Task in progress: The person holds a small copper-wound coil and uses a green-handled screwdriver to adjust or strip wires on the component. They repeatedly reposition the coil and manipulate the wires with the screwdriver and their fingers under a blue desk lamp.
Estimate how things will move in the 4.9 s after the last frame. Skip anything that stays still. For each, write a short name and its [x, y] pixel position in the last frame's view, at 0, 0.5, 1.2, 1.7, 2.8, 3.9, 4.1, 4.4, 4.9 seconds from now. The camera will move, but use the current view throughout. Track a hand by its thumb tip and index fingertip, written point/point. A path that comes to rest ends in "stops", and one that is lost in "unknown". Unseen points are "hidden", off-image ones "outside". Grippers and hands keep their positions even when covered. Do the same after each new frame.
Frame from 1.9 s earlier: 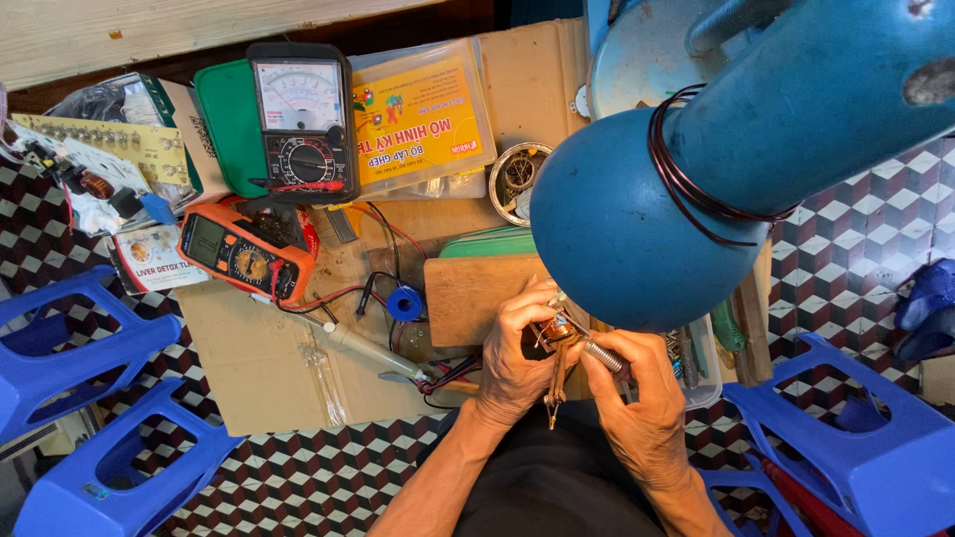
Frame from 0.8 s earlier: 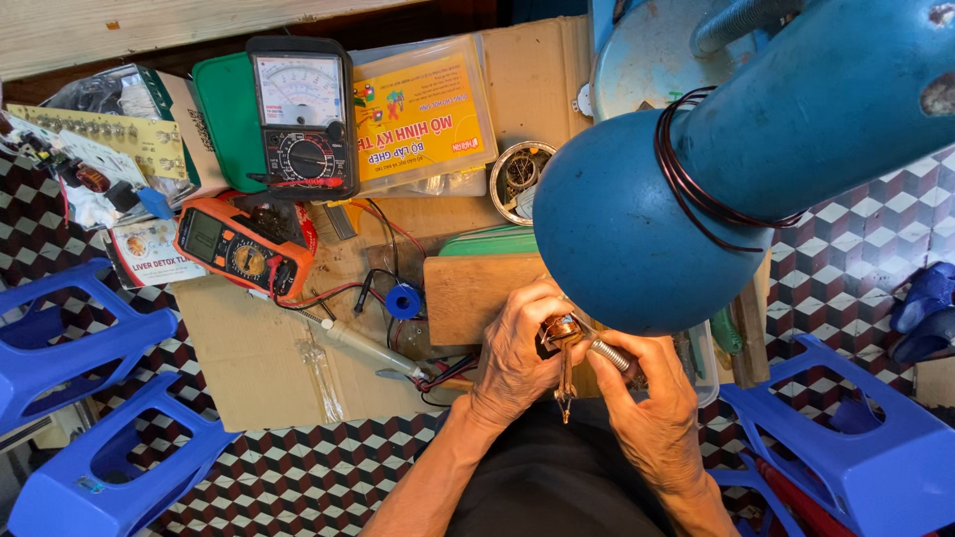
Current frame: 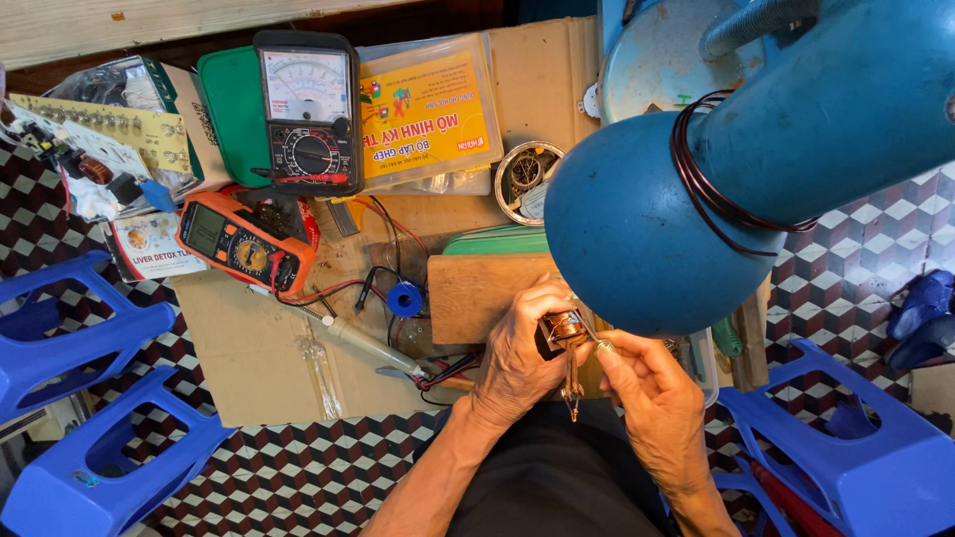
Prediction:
copper-wound coil assembly: [564, 330] [566, 332] [565, 327] [571, 326] [563, 309] [572, 322] [578, 318] stops
small silver metal screwdriver: [603, 345] [615, 357] [599, 338] [618, 357] [659, 306] hidden hidden hidden hidden
left hand: [596, 340]/[561, 301] [597, 343]/[563, 304] [594, 340]/[561, 301] [594, 342]/[566, 301] [586, 325]/[555, 287] [586, 330]/[583, 278] [583, 328]/[585, 280] [584, 330]/[588, 288] [597, 332]/[591, 292]
right hand: [606, 357]/[604, 338] [601, 359]/[615, 335] [612, 352]/[605, 339] [597, 354]/[611, 335] [657, 328]/[667, 312] [581, 325]/[560, 296] [594, 313]/[587, 293] [602, 312]/[596, 299] [621, 296]/[609, 293]

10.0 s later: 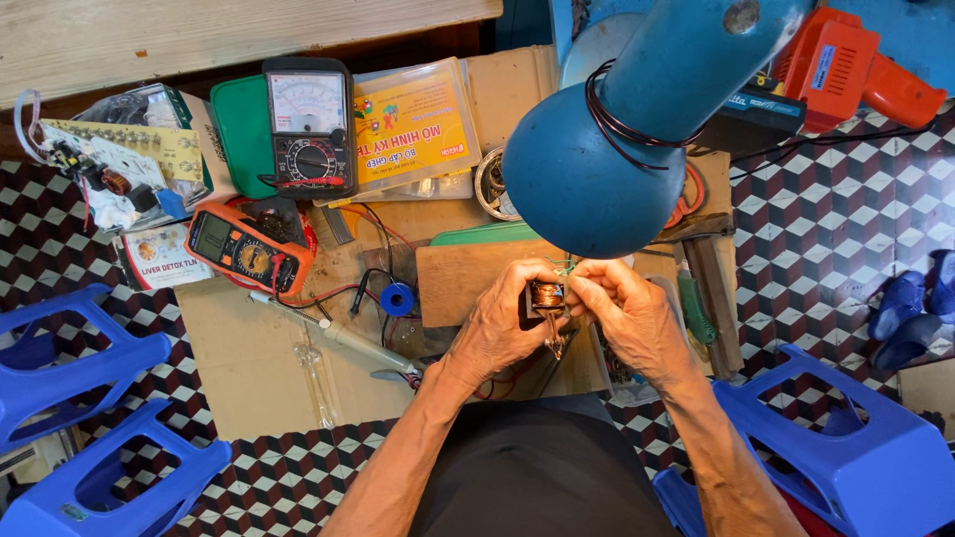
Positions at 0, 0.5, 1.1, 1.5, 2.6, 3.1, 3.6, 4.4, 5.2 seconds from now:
copper-wound coil assembly: [546, 297] [547, 301] [547, 300] [561, 311] [596, 319] [582, 307] [567, 297] stops
green-handled blade tool: [694, 306] [694, 306] [694, 306] [694, 306] [694, 306] [762, 289] [660, 376] [636, 368] [636, 370]
left hand: [565, 319]/[546, 273] [561, 322]/[550, 280] [559, 325]/[550, 277] [566, 342]/[563, 279] [557, 288]/[558, 267] [585, 293]/[584, 274] [584, 296]/[580, 277] [582, 294]/[580, 280] [583, 294]/[578, 285]
right hand: [580, 283]/[572, 278] [592, 285]/[585, 270] [637, 301]/[618, 304] [576, 393]/[578, 390] [707, 303]/[725, 292] [759, 300]/[770, 274] [660, 321]/[627, 282] [625, 311]/[601, 279] [624, 315]/[599, 280]

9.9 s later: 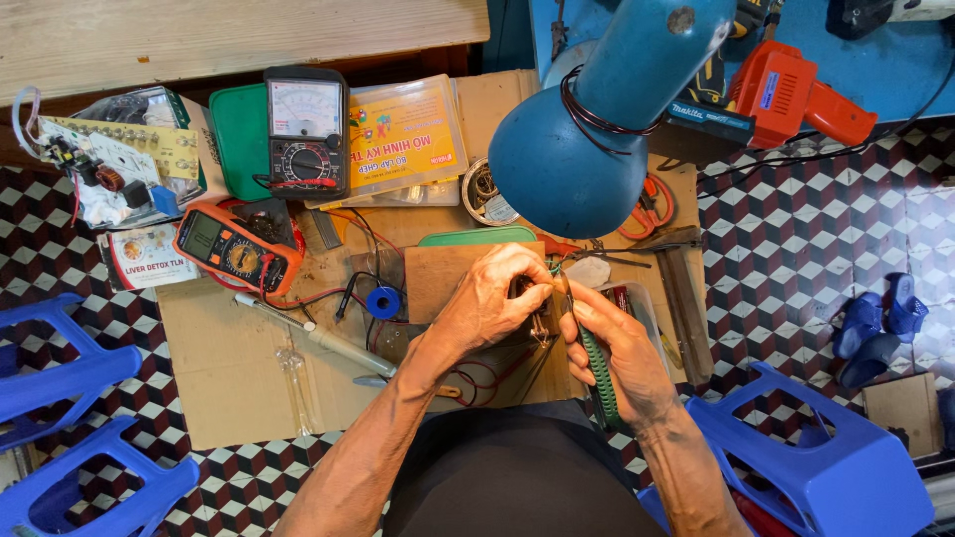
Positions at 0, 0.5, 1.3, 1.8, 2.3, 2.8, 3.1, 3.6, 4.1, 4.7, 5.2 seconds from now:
green-handled blade tool: [597, 364] [599, 364] [600, 367] [608, 356] [629, 340] [630, 344] [634, 343] [612, 360] [573, 382] [588, 376] [606, 368]
right hand: [588, 309]/[561, 283] [592, 309]/[562, 283] [585, 313]/[571, 276] [578, 322]/[562, 285] [594, 319]/[575, 286] [591, 323]/[570, 288] [593, 317]/[570, 291] [598, 307]/[568, 284] [572, 309]/[555, 281] [591, 307]/[560, 285] [564, 284]/[555, 292]

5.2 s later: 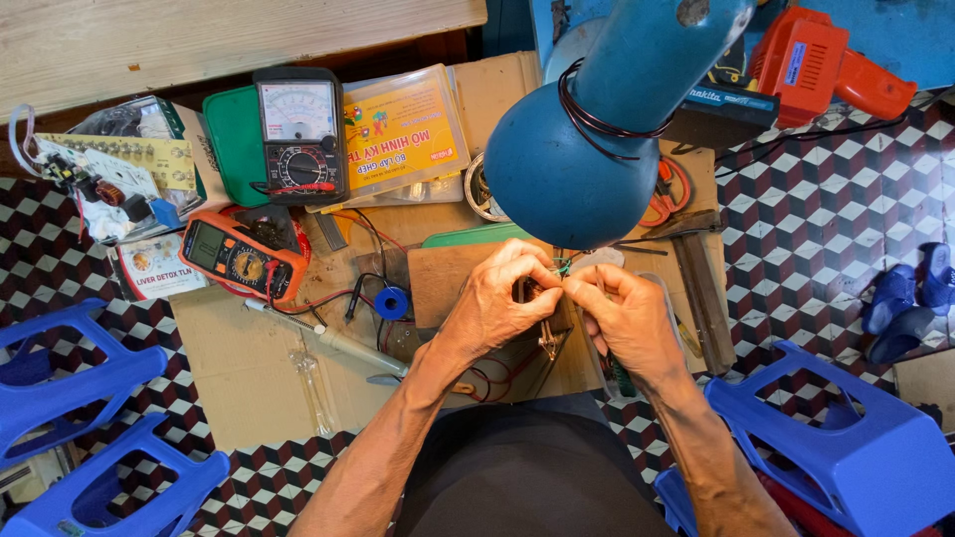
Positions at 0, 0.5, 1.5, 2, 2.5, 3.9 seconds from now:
green-handled blade tool: [619, 370] [615, 304] [616, 304] [617, 302] [612, 310] [581, 404]
right hand: [573, 282]/[564, 289] [571, 289]/[576, 282] [573, 295]/[576, 289] [573, 295]/[575, 288] [575, 297]/[576, 283] [570, 313]/[549, 289]

